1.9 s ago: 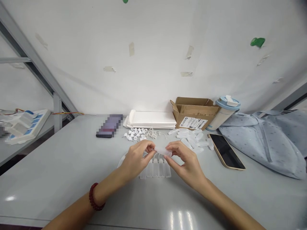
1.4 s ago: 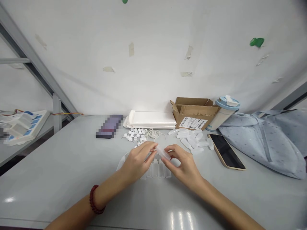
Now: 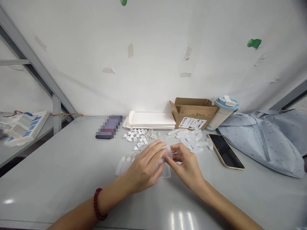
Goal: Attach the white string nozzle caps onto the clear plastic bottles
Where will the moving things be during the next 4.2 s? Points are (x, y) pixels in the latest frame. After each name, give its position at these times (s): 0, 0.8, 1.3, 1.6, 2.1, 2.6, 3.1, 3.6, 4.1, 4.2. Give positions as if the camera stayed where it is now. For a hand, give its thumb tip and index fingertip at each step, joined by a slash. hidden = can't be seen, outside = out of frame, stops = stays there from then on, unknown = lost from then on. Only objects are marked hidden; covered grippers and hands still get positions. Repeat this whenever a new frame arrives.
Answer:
clear plastic bottle: (168, 153) (173, 167) (172, 169) stops
white string nozzle cap: (166, 148) (172, 157) (172, 157) (172, 157) (171, 159) (170, 159) (170, 159) hidden hidden hidden
clear plastic bottle: hidden hidden hidden hidden hidden hidden (173, 132) (166, 151) (167, 155) (168, 153)
white string nozzle cap: hidden hidden hidden hidden hidden hidden (161, 136) (160, 151) (163, 149) (164, 148)
left hand: (161, 163)/(169, 151) (171, 174)/(176, 159) (171, 176)/(175, 164) (171, 176)/(174, 163) (166, 162)/(166, 153) (158, 136)/(159, 136) (158, 135)/(159, 139) (159, 150)/(161, 152) (162, 153)/(165, 152) (161, 153)/(166, 151)
right hand: (165, 155)/(170, 152) (176, 156)/(177, 167) (177, 159)/(179, 169) (177, 159)/(179, 168) (176, 150)/(178, 159) (176, 135)/(172, 132) (175, 135)/(171, 135) (169, 156)/(163, 148) (168, 159)/(164, 147) (169, 157)/(165, 146)

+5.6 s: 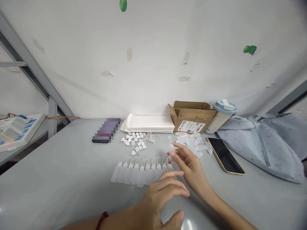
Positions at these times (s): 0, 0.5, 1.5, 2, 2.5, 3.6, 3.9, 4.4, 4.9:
clear plastic bottle: (172, 151) (172, 151) (173, 151) (172, 151) (171, 159) (181, 167) (180, 171) stops
white string nozzle cap: (171, 143) (171, 143) (171, 144) (170, 144) (170, 147) (176, 158) (175, 162) stops
left hand: (179, 208)/(190, 193) (177, 202)/(188, 189) (181, 212)/(193, 199) (178, 207)/(189, 191) (167, 170)/(168, 148) (168, 168)/(172, 160) (167, 169)/(171, 161) (170, 177)/(173, 165) (173, 182)/(175, 169)
right hand: (172, 153)/(170, 145) (171, 153)/(170, 145) (173, 154)/(171, 146) (173, 154)/(171, 146) (173, 154)/(168, 147) (178, 160)/(185, 170) (179, 165)/(186, 171) (182, 178)/(176, 163) (184, 181)/(180, 171)

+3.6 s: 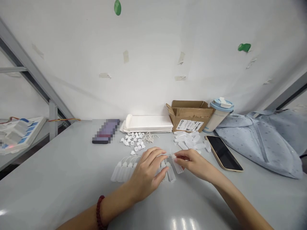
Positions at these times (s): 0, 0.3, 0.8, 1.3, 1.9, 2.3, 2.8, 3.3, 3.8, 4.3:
clear plastic bottle: (171, 174) (171, 174) (171, 174) (171, 174) (171, 174) (171, 174) (171, 174) (171, 174) (168, 173) (163, 174)
clear plastic bottle: (178, 165) (178, 169) (179, 170) (179, 170) (177, 172) (177, 172) (176, 172) (175, 171) (175, 171) (170, 172)
white string nozzle cap: (173, 157) (173, 161) (175, 162) (174, 162) (173, 163) (173, 163) (173, 162) (171, 162) (171, 161) (168, 163)
row of capped clear plastic bottles: (134, 172) (134, 172) (134, 172) (134, 172) (134, 172) (134, 172) (134, 172) (134, 172) (139, 176) (141, 175)
left hand: (165, 167)/(169, 159) (164, 167)/(169, 160) (168, 176)/(171, 164) (170, 180)/(172, 167) (171, 179)/(172, 165) (173, 187)/(174, 167) (174, 187)/(175, 168) (164, 176)/(165, 157) (132, 187)/(125, 152) (138, 184)/(131, 149)
right hand: (175, 159)/(182, 168) (177, 163)/(183, 170) (180, 176)/(175, 161) (182, 179)/(178, 170) (181, 179)/(178, 171) (183, 180)/(177, 169) (182, 178)/(176, 169) (176, 184)/(172, 165) (169, 188)/(171, 156) (154, 188)/(169, 153)

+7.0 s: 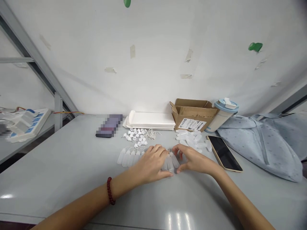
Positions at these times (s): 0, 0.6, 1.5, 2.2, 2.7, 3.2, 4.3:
clear plastic bottle: hidden hidden hidden (183, 141) (182, 139) (174, 139) (168, 152)
white string nozzle cap: hidden hidden hidden (150, 131) (142, 123) (156, 137) (160, 146)
left hand: (174, 177)/(170, 157) (172, 172)/(171, 159) (153, 138)/(155, 138) (149, 130)/(151, 130) (140, 125)/(141, 123) (153, 139)/(157, 139) (157, 144)/(160, 145)
right hand: (177, 172)/(173, 154) (173, 176)/(174, 157) (175, 156)/(179, 148) (184, 144)/(182, 141) (182, 141)/(179, 137) (181, 144)/(179, 139) (172, 157)/(170, 151)

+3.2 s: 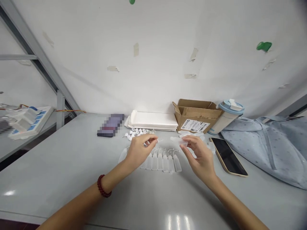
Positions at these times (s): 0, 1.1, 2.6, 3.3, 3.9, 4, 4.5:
clear plastic bottle: (177, 141) (171, 153) (174, 154) (173, 157) (174, 160) (175, 160) (182, 159)
white string nozzle cap: (159, 137) (162, 147) (173, 144) (171, 145) (173, 149) (173, 149) (180, 149)
left hand: (155, 140)/(159, 140) (160, 145)/(162, 146) (170, 159)/(176, 149) (177, 166)/(173, 148) (176, 169)/(176, 155) (176, 170)/(176, 156) (185, 165)/(187, 153)
right hand: (184, 145)/(182, 141) (175, 159)/(173, 153) (175, 155)/(173, 145) (177, 154)/(171, 148) (173, 155)/(170, 154) (173, 155)/(170, 155) (181, 152)/(176, 155)

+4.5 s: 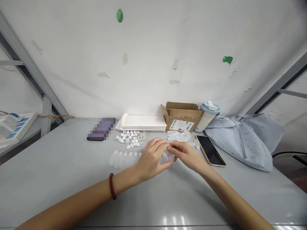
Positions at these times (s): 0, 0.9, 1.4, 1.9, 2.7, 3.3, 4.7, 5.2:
clear plastic bottle: (170, 155) (171, 160) (171, 161) stops
white string nozzle cap: (169, 146) (170, 151) (170, 151) (170, 150) (170, 153) stops
clear plastic bottle: hidden hidden hidden hidden (171, 137) (173, 138) (159, 155) (159, 156)
white string nozzle cap: hidden hidden hidden hidden hidden (143, 135) (153, 147) (156, 148)
left hand: (171, 159)/(173, 147) (172, 167)/(170, 159) (174, 169)/(171, 157) (172, 168)/(170, 157) (143, 144)/(144, 147) (139, 141)/(145, 136) (150, 154)/(158, 151) (150, 157)/(158, 155)
right hand: (168, 147)/(163, 151) (170, 152)/(167, 151) (172, 151)/(169, 151) (173, 151)/(168, 150) (174, 138)/(168, 139) (179, 140)/(171, 137) (161, 160)/(157, 147) (161, 161)/(157, 151)

